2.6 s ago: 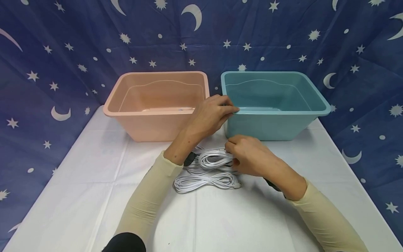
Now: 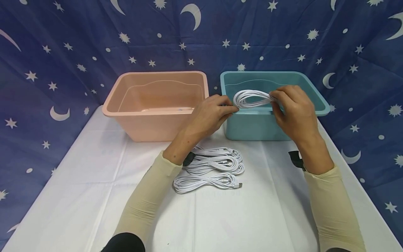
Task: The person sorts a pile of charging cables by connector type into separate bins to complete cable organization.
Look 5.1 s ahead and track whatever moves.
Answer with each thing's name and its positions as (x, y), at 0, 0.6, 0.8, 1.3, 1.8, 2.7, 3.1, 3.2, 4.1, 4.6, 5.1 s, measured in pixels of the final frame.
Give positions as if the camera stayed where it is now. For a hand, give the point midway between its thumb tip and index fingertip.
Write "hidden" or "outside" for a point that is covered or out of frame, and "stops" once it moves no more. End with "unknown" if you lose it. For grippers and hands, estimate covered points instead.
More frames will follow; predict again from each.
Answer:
coiled white charging cable: (208, 151) (208, 151) (208, 151) (208, 151) (208, 151) (208, 151) (204, 151) (204, 151) (204, 151) (208, 150) (217, 145)
right hand: (271, 97) (266, 105) (261, 109) (246, 122) (228, 135) (206, 150) (205, 152) (205, 152) (204, 152) (210, 149) (219, 144)

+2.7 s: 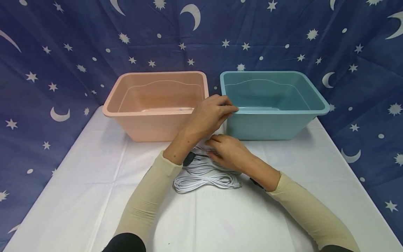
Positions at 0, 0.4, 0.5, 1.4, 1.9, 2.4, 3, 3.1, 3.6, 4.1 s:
coiled white charging cable: (205, 151) (205, 151) (204, 151) (204, 151) (208, 150) (217, 145) (230, 136) (233, 135) (246, 132) (259, 114)
right hand: (207, 150) (205, 152) (205, 152) (205, 151) (211, 149) (219, 143) (235, 135) (238, 134) (251, 132) (265, 113)

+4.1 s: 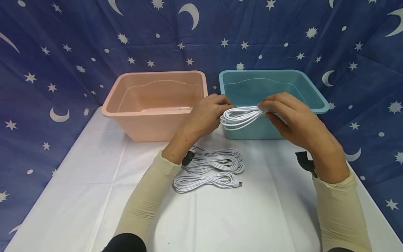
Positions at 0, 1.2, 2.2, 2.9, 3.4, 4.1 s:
coiled white charging cable: (257, 113) (264, 97) hidden hidden hidden hidden
right hand: (263, 112) (268, 97) (252, 113) (230, 135) (214, 151) (208, 163)

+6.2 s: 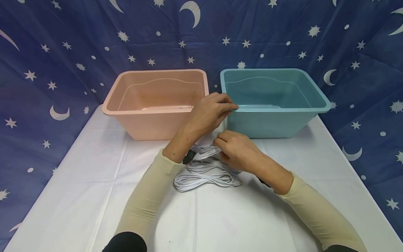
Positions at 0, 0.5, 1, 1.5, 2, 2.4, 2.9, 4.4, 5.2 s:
coiled white charging cable: (218, 150) (224, 142) (239, 134) (254, 121) (264, 108) (271, 98) (272, 97) hidden hidden
right hand: (219, 149) (226, 141) (240, 132) (256, 120) (266, 106) (275, 95) (276, 95) (251, 125) (220, 151)

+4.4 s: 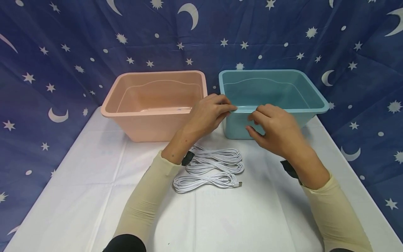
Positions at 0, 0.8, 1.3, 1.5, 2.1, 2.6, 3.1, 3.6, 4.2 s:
coiled white charging cable: (205, 181) (205, 181) (205, 181) (205, 181) (203, 181) (203, 181) (204, 181) (208, 179) (220, 167)
right hand: (249, 126) (219, 152) (208, 168) (205, 174) (204, 182) (203, 181) (205, 181) (212, 178) (224, 166)

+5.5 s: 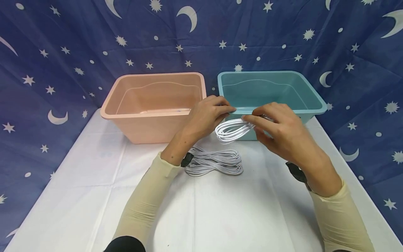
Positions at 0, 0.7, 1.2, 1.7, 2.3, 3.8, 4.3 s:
coiled white charging cable: (251, 125) (265, 106) (267, 102) hidden hidden hidden hidden
right hand: (249, 125) (263, 104) (266, 99) (268, 100) (258, 111) (218, 146) (211, 153)

